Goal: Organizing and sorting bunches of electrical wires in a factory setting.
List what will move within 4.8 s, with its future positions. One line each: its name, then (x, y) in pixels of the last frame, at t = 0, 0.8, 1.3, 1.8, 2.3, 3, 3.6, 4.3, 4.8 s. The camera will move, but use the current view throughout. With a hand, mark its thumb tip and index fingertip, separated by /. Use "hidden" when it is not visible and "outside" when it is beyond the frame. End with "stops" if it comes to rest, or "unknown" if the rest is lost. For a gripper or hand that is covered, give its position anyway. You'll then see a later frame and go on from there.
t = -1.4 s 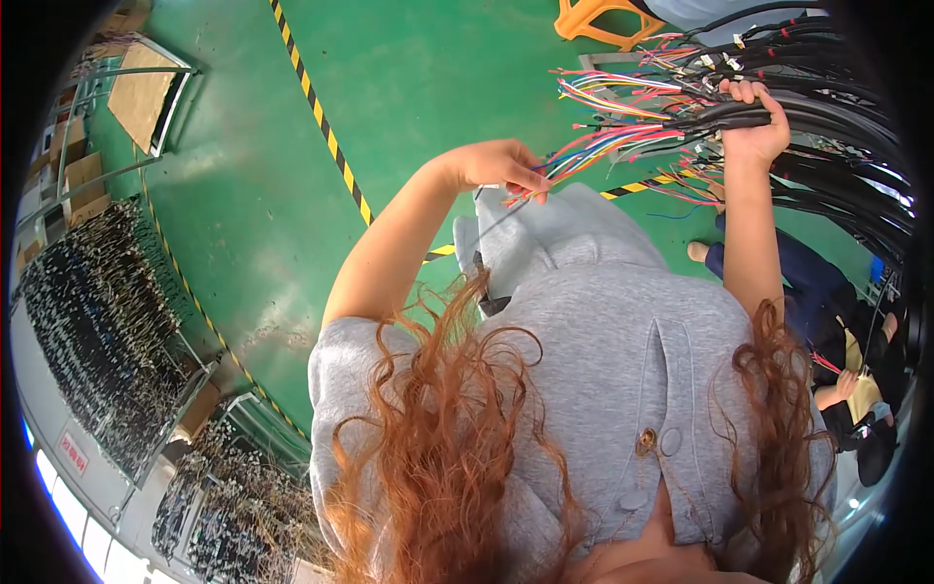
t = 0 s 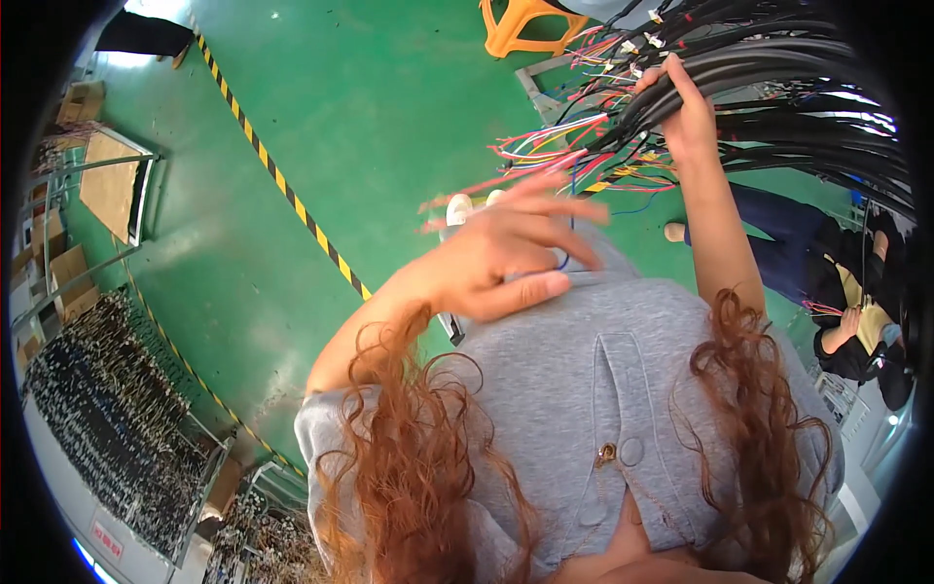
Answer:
bunch of black cables with colored wire ends: (660, 99) (657, 91) (650, 83) (653, 81) (651, 79) (645, 75) (644, 59) (652, 69) (661, 66)
left hand: (566, 264)/(521, 259) (402, 127)/(432, 169) (558, 170)/(556, 161) (570, 164)/(570, 163) (561, 163)/(568, 165) (556, 157)/(570, 163) (523, 192)/(531, 206) (541, 223)/(552, 217) (559, 138)/(566, 125)
right hand: (670, 59)/(663, 69) (669, 45)/(665, 52) (670, 38)/(664, 48) (671, 36)/(665, 45) (671, 30)/(659, 36) (668, 25)/(658, 31) (668, 9)/(663, 21) (676, 31)/(670, 39) (688, 21)/(677, 31)

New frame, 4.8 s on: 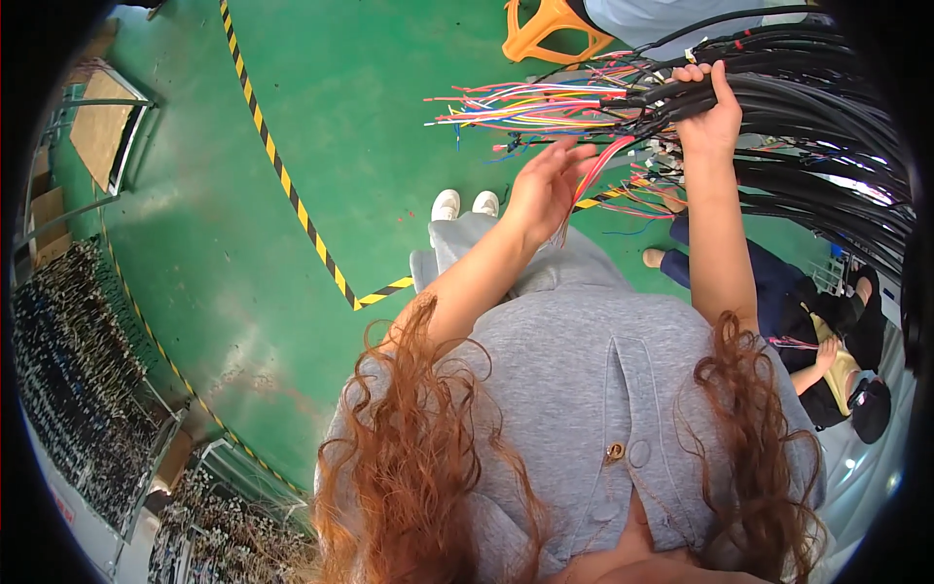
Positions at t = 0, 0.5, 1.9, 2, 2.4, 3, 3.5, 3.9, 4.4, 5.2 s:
bunch of black cables with colored wire ends: (683, 101) (684, 98) (678, 121) (677, 124) (683, 132) (686, 157) (687, 185) (687, 182) (689, 179) (717, 165)
left hand: (569, 151)/(576, 139) (549, 131)/(551, 108) (384, 163)/(384, 143) (381, 172)/(385, 154) (413, 196)/(426, 191) (478, 192)/(490, 198) (445, 162)/(455, 149) (442, 160)/(443, 147) (437, 169)/(438, 158) (407, 229)/(413, 234)
right hand: (718, 64)/(705, 71) (719, 63)/(708, 71) (726, 82)/(717, 95) (727, 84)/(718, 98) (735, 96)/(720, 104) (747, 128)/(728, 132) (747, 160)/(730, 162) (744, 157)/(728, 160) (741, 157)/(724, 159) (698, 166)/(712, 152)

